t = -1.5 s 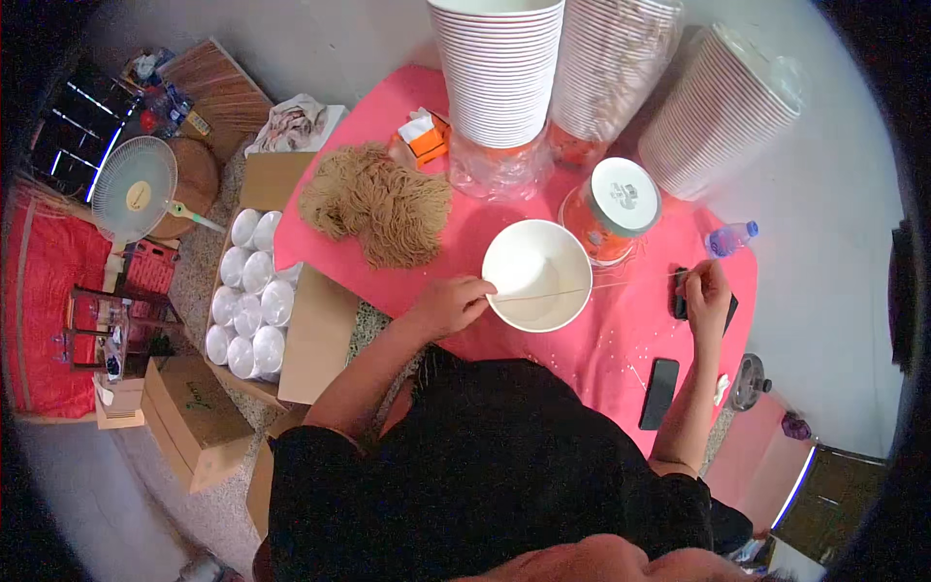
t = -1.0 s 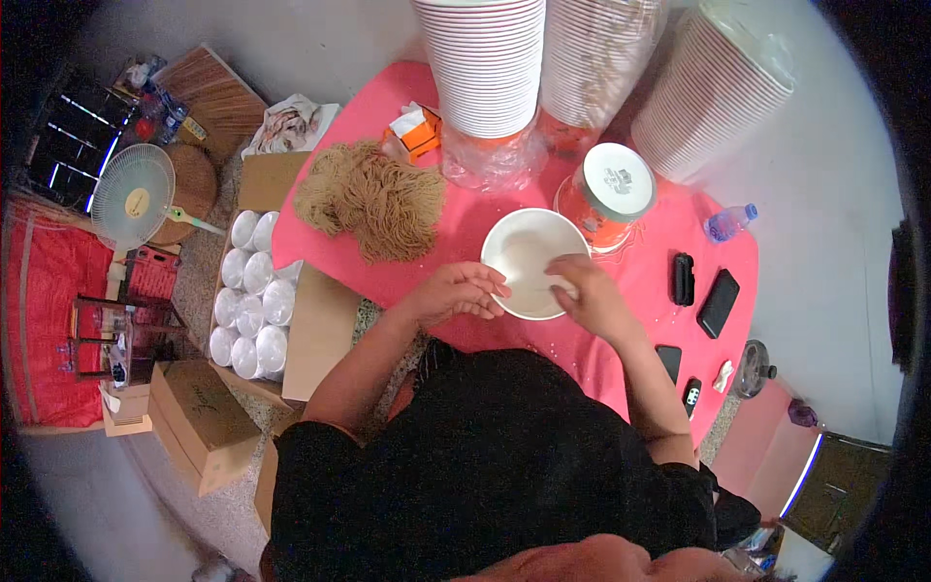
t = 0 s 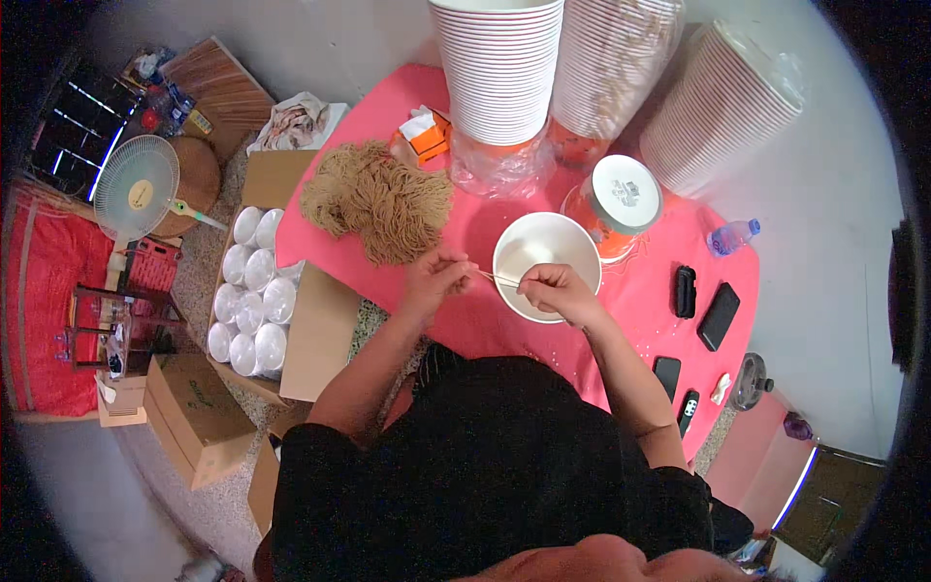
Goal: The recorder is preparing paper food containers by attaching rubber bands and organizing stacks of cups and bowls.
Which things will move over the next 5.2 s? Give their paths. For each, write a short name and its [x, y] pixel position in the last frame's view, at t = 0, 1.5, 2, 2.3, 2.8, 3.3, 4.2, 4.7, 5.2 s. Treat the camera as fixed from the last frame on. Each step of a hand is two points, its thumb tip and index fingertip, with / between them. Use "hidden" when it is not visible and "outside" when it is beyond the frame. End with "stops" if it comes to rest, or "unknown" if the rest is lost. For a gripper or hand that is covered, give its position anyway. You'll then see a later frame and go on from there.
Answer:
piece of brown twine: [498, 278] [509, 278] [518, 285] [531, 265] [517, 287] [527, 282] [516, 286] stops
left hand: [464, 265]/[464, 260] [492, 270]/[493, 259] [498, 267]/[499, 270] [518, 291]/[517, 290] [516, 279]/[516, 283] [512, 285]/[511, 288] [512, 292]/[510, 292] [509, 282]/[507, 280] [505, 278]/[498, 280]
right hand: [525, 286]/[522, 293] [525, 275]/[520, 290] [546, 286]/[534, 286] [543, 241]/[529, 237] [526, 293]/[528, 283] [546, 283]/[550, 281] [522, 285]/[525, 284] stops

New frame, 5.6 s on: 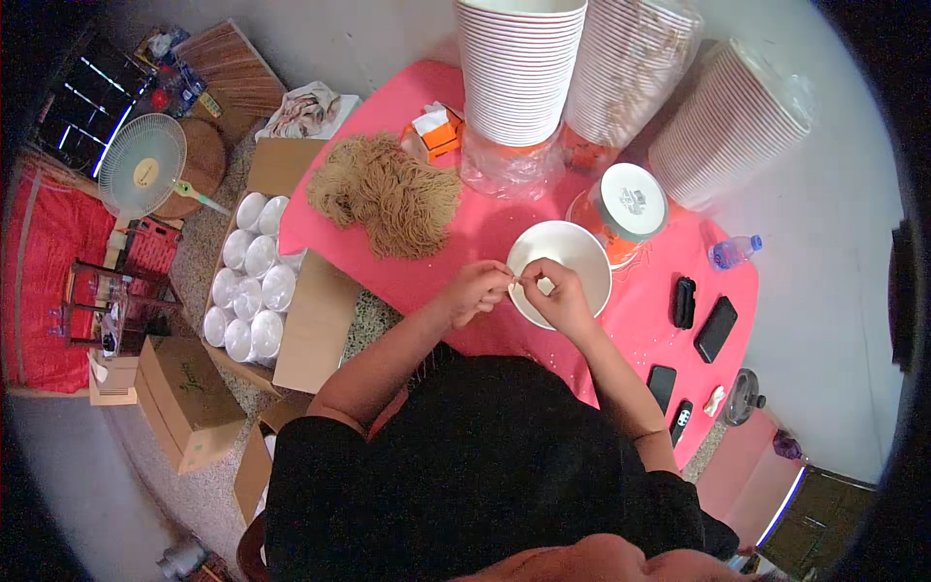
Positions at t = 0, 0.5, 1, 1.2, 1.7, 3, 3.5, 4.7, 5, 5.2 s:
piece of brown twine: [516, 281] [524, 279] [531, 287] [525, 294] [530, 270] [577, 228] [557, 259] [564, 256] stops
left hand: [509, 275]/[508, 281] [508, 279]/[508, 278] [525, 292]/[527, 282] [517, 290]/[517, 283] [516, 288]/[514, 284] [516, 311]/[520, 321] [520, 305]/[520, 313] [501, 308]/[516, 290] stops
right hand: [526, 282]/[528, 281] [537, 284]/[541, 283] [539, 290]/[541, 289] [534, 293]/[534, 296] [552, 259]/[546, 274] [584, 233]/[578, 236] [532, 315]/[530, 300] [553, 302]/[555, 299] stops

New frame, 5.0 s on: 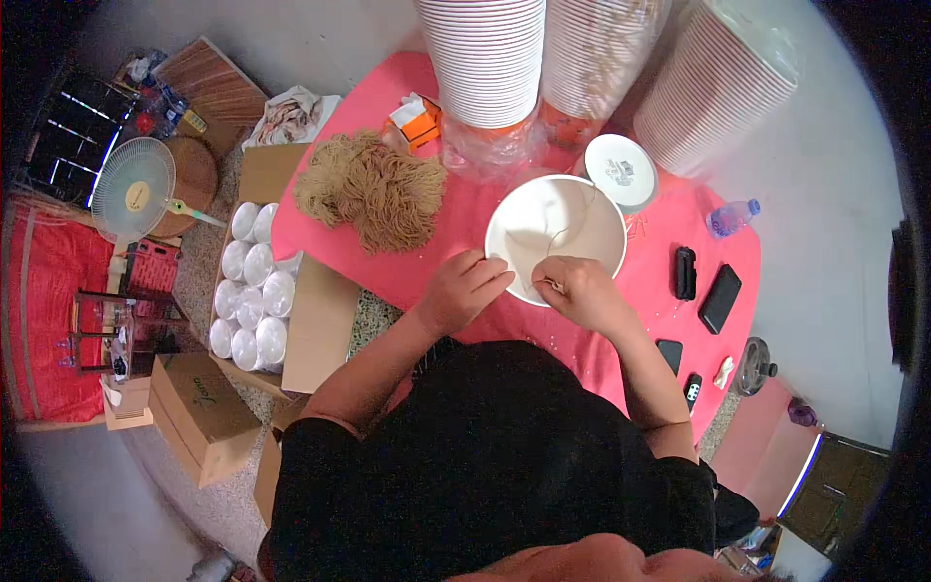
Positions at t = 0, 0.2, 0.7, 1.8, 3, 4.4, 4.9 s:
left hand: [494, 292]/[506, 273] [494, 293]/[506, 274] [494, 291]/[506, 272] [497, 289]/[509, 270] [500, 281]/[510, 267] [477, 247]/[476, 248] [496, 254]/[495, 237]
right hand: [544, 285]/[545, 280] [545, 286]/[547, 281] [545, 289]/[546, 283] [545, 285]/[544, 278] [545, 300]/[538, 288] [512, 280]/[511, 274] [532, 279]/[532, 278]

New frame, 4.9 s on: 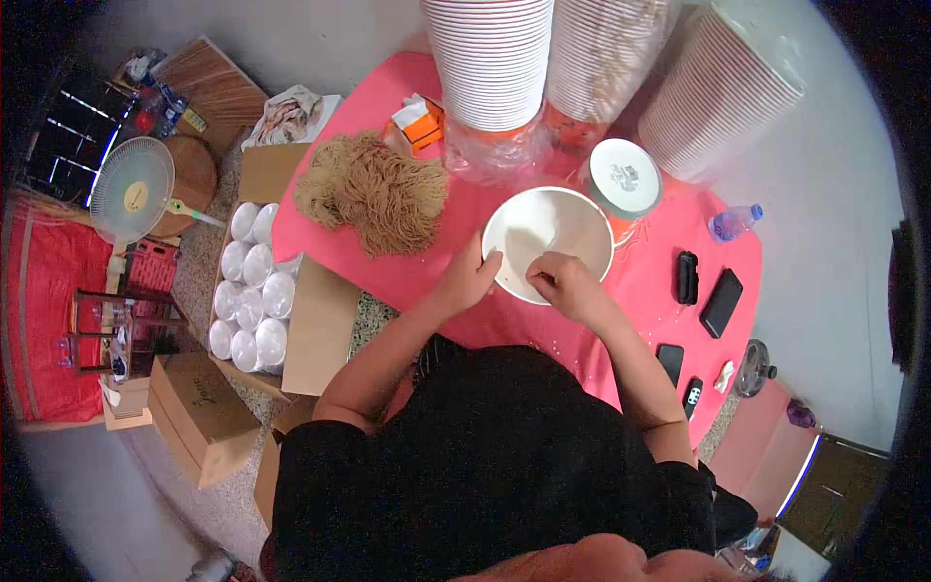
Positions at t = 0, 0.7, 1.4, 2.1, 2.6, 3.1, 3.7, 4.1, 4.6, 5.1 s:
orange paper bucket with white inside: [547, 246] [558, 227] [561, 228] [563, 227] [567, 238] [565, 238] [546, 235] [543, 235] [556, 237] [550, 273]
piece of brown twine: [556, 240] [571, 229] [577, 234] [575, 234] [581, 246] [572, 248] [568, 231] [566, 234] [576, 238] [501, 239]
left hand: [501, 258]/[499, 241] [499, 254]/[484, 215] [504, 250]/[490, 208] [506, 253]/[493, 210] [508, 252]/[494, 211] [507, 250]/[492, 212] [517, 258]/[512, 227] [526, 269]/[525, 258] [520, 265]/[518, 262] [466, 226]/[465, 233]
right hand: [536, 284]/[536, 283] [533, 269]/[534, 265] [535, 273]/[537, 272] [534, 279]/[537, 274] [532, 285]/[534, 282] [533, 298]/[526, 283] [540, 277]/[536, 269] [543, 278]/[538, 263] [535, 280]/[528, 264] [540, 263]/[537, 250]

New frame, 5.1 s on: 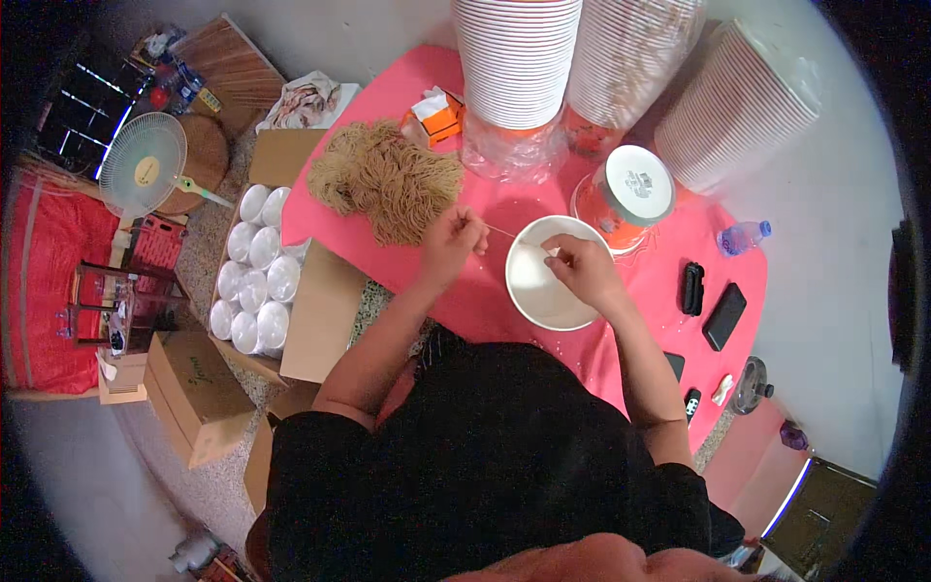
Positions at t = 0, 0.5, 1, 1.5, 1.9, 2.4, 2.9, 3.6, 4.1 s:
piece of brown twine: [512, 236] [542, 259] [574, 253] [588, 251] [595, 258] [568, 263] [546, 272] [520, 254] [516, 249]
left hand: [478, 220]/[477, 227] [532, 255]/[537, 236] [523, 261]/[520, 270] [567, 263]/[573, 238] [561, 268]/[562, 285] [524, 270]/[526, 281] [517, 269]/[514, 266] [505, 241]/[500, 232] [507, 243]/[509, 236]
right hand: [549, 261]/[547, 249] [554, 265]/[556, 263] [638, 240]/[637, 232] [612, 246]/[608, 230] [621, 241]/[620, 228] [651, 237]/[652, 226] [589, 271]/[593, 244] [533, 252]/[535, 255] [525, 244]/[532, 248]

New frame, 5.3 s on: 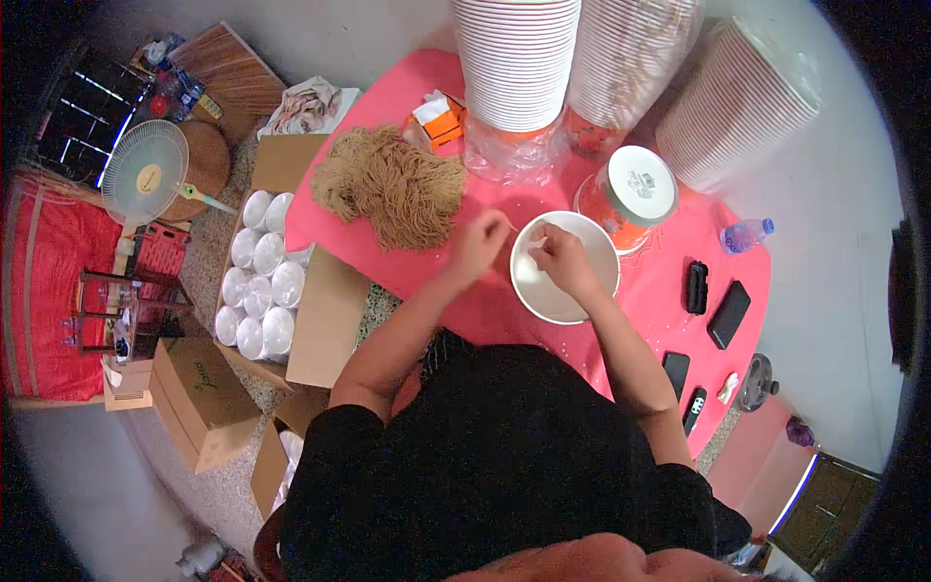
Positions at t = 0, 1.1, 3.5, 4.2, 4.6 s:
piece of brown twine: [524, 239] [528, 230] [571, 268] [573, 269] [531, 235]
left hand: [504, 226]/[506, 227] [528, 217]/[536, 223] [528, 233]/[532, 235] [530, 230]/[531, 229] [520, 226]/[520, 231]
right hand: [532, 248]/[535, 244] [535, 240]/[541, 236] [542, 229]/[545, 225] [539, 225]/[541, 244] [532, 233]/[537, 232]

